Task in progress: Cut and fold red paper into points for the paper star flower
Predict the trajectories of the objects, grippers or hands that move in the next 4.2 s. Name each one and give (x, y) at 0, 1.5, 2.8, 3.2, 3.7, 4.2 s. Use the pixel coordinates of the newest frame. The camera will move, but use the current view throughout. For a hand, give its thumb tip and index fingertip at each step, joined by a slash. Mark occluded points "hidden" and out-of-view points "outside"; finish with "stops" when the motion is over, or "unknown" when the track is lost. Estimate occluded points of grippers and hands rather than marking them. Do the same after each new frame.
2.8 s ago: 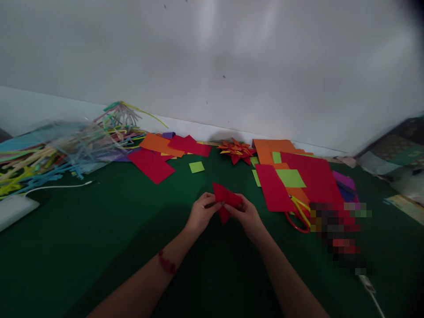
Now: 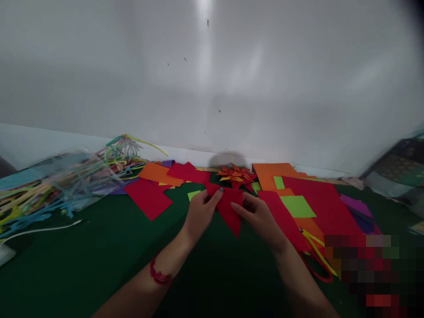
folded red paper piece: (229, 204) (238, 197) (229, 198) (230, 197) (230, 192) (235, 196)
left hand: (222, 190)/(223, 199) (219, 199)/(232, 189) (228, 200)/(228, 193) (227, 196)/(228, 191) (222, 195)/(224, 193) (226, 200)/(230, 190)
right hand: (235, 205)/(230, 201) (244, 192)/(238, 187) (237, 199)/(234, 192) (237, 198)/(233, 194) (241, 193)/(236, 195) (242, 196)/(237, 192)

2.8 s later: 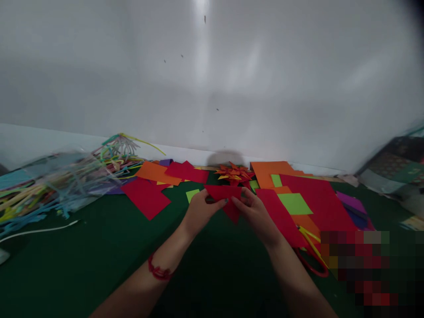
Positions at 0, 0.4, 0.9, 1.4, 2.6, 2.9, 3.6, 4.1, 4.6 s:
folded red paper piece: (227, 197) (228, 195) (228, 191) (233, 195) (229, 195) (233, 195) (226, 194) (222, 188) (226, 195)
left hand: (226, 199)/(226, 192) (225, 195)/(226, 190) (220, 194)/(222, 192) (225, 199)/(228, 189) (208, 195)/(205, 172) (218, 202)/(226, 180) (226, 198)/(230, 193) (220, 195)/(220, 192) (217, 198)/(223, 189)

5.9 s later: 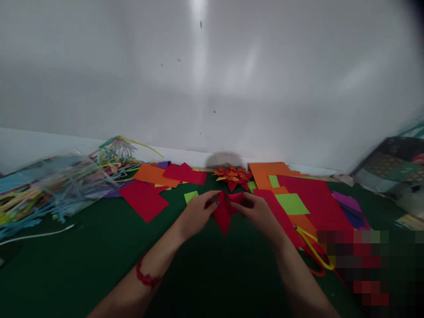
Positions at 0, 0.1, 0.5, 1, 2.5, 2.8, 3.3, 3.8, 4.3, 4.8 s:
folded red paper piece: (225, 209) (226, 206) (224, 200) (223, 204) (226, 199) (226, 203) (229, 203) (226, 207) (223, 214) (221, 199)
left hand: (217, 201)/(224, 193) (217, 200)/(223, 189) (217, 197)/(220, 186) (218, 198)/(223, 188) (223, 204)/(226, 192) (226, 204)/(225, 193) (224, 201)/(222, 187) (223, 202)/(222, 206) (220, 199)/(221, 204) (217, 190)/(217, 197)
right hand: (233, 203)/(231, 202) (232, 201)/(231, 200) (228, 201)/(227, 202) (228, 202)/(227, 207) (233, 198)/(226, 202) (232, 198)/(227, 200) (235, 196)/(232, 199) (231, 203)/(230, 205) (229, 208)/(229, 212) (236, 197)/(233, 202)

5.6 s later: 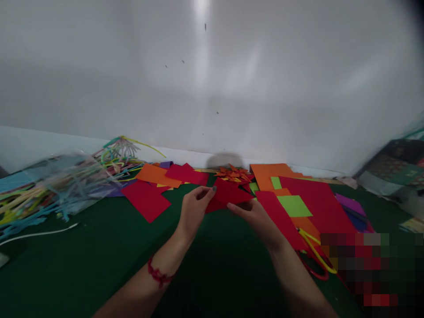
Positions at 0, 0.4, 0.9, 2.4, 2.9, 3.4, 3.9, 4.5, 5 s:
left hand: (216, 188)/(216, 191) (225, 197)/(222, 194) (226, 200)/(226, 200) (223, 194)/(224, 199) (217, 190)/(218, 200) (219, 185)/(222, 188) (226, 198)/(228, 191) (229, 201)/(233, 195) (229, 201)/(231, 196)
right hand: (233, 203)/(227, 200) (238, 200)/(232, 201) (236, 199)/(231, 198) (237, 199)/(240, 208) (234, 200)/(232, 202) (243, 200)/(235, 193) (239, 204)/(230, 199) (236, 200)/(240, 194) (235, 201)/(248, 175)

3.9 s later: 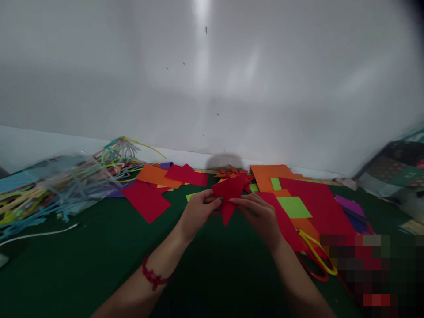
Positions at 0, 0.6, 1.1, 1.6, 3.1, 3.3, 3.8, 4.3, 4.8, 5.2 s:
folded red paper piece: (229, 193) (230, 192) (232, 192) (231, 192) (232, 195) (233, 194) (238, 193) (236, 193) (235, 195) (233, 198)
left hand: (226, 198)/(228, 192) (229, 202)/(233, 196) (229, 202)/(231, 197) (227, 199)/(229, 198) (234, 202)/(236, 230) (236, 204)/(237, 231) (239, 209)/(240, 218) (235, 204)/(236, 218) (231, 198)/(233, 219) (222, 192)/(233, 218)
right hand: (239, 205)/(230, 200) (236, 201)/(240, 195) (235, 202)/(248, 176) (234, 200)/(233, 203) (235, 204)/(232, 206) (237, 201)/(235, 208) (242, 196)/(242, 204) (240, 199)/(238, 205) (235, 204)/(234, 207) (237, 202)/(233, 208)

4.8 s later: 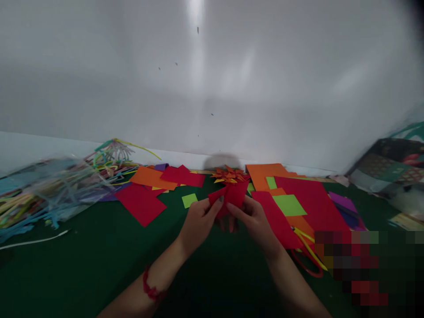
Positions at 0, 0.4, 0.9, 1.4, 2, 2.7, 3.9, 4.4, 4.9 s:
left hand: (225, 199)/(228, 220) (215, 193)/(227, 219) (220, 195)/(224, 203) (218, 194)/(223, 207) (215, 192)/(223, 200) (215, 190)/(220, 203) (217, 193)/(219, 209) stops
right hand: (230, 204)/(228, 207) (230, 203)/(227, 209) (233, 198)/(232, 194) (223, 207)/(227, 200) (226, 204)/(227, 206) (226, 204)/(226, 209) stops

